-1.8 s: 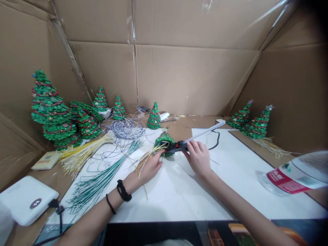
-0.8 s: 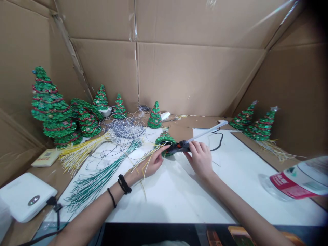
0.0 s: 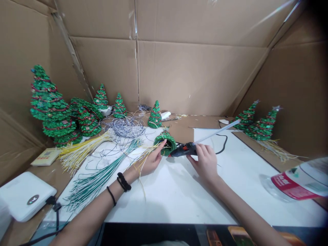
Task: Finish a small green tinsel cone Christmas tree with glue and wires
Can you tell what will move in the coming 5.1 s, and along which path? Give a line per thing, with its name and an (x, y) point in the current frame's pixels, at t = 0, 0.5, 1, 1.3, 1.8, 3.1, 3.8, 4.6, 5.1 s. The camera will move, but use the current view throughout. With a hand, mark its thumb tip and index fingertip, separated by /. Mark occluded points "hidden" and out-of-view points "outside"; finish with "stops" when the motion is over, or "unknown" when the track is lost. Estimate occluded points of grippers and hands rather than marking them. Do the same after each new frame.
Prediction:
black and orange hot glue gun: (187, 149) (181, 147) (180, 149) (179, 150) (180, 150) (181, 150) (182, 150) (183, 151) (197, 158)
right hand: (188, 151)/(190, 144) (184, 148)/(186, 146) (184, 150)/(181, 145) (184, 150)/(182, 145) (185, 150)/(183, 147) (186, 151)/(184, 148) (187, 151)/(184, 147) (187, 152)/(185, 149) (193, 151)/(198, 152)

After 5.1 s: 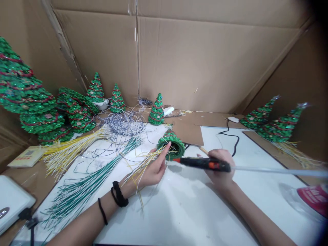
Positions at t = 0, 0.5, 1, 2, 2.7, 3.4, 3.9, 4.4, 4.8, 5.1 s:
black and orange hot glue gun: (208, 164) (220, 131) (218, 139) stops
wooden-handled awl: (203, 149) (203, 149) (205, 151) (196, 155) (190, 156) (185, 155) (184, 157) (184, 158) (187, 157) (187, 156)
right hand: (201, 154)/(208, 156) (217, 136)/(224, 135) (207, 156)/(212, 157) (194, 155)/(196, 157) (184, 155)/(185, 156) (181, 155)/(182, 157) (179, 157)/(179, 158) (179, 158)/(180, 160) (182, 156)/(182, 158) (182, 155)/(183, 157)

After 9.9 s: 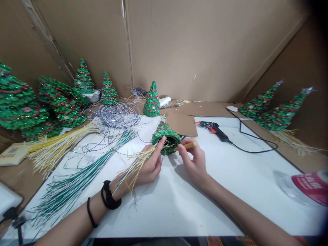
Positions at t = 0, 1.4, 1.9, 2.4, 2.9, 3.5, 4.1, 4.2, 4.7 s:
wooden-handled awl: (184, 146) (189, 142) (188, 146) (191, 146) (192, 146) (192, 145) (187, 146) (190, 145) (193, 142)
left hand: (160, 162)/(165, 137) (169, 165)/(171, 158) (169, 163)/(165, 168) (171, 163)/(164, 168) (173, 165)/(170, 164) (166, 159)/(169, 164) (168, 160)/(163, 165) stops
right hand: (181, 146)/(182, 148) (191, 135)/(193, 139) (189, 138)/(191, 142) (194, 137)/(195, 142) (196, 136)/(197, 140) (195, 136)/(196, 140) (191, 136)/(192, 141) (194, 135)/(195, 139) (197, 134)/(197, 137)

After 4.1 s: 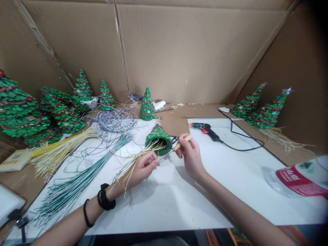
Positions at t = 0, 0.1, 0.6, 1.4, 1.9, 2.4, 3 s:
wooden-handled awl: (177, 146) (180, 145) (182, 143) (181, 144) (176, 145) (181, 143) (185, 140)
left hand: (160, 160)/(156, 165) (160, 160)/(155, 165) (160, 160)/(156, 166) (154, 154)/(162, 159) (160, 156)/(156, 164) stops
right hand: (180, 137)/(182, 141) (182, 136)/(184, 140) (185, 135)/(186, 138) (182, 135)/(184, 140) (178, 137)/(180, 142) (184, 134)/(186, 138) (188, 132)/(190, 136)

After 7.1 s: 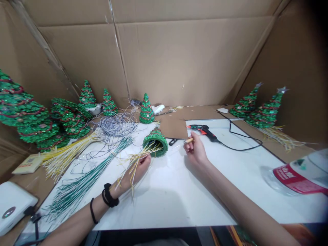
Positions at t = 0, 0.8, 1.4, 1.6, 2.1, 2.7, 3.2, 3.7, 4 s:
wooden-handled awl: (188, 141) (187, 145) (175, 147) (174, 148) (174, 145) (163, 155) (163, 154) (163, 155) (174, 149)
left hand: (149, 156)/(146, 163) (172, 202)/(177, 202) (157, 150)/(158, 149) (159, 149)/(158, 149) (159, 150)/(158, 151) (156, 151)/(156, 153) (153, 154)/(154, 154) (169, 199)/(168, 203) (151, 150)/(155, 137)
right hand: (192, 128)/(194, 138) (186, 133)/(188, 141) (171, 141)/(173, 148) (170, 141)/(172, 148) (166, 145)/(168, 145) (161, 156)/(158, 151) (162, 155)/(161, 155) (162, 154)/(156, 150) (169, 145)/(164, 145)

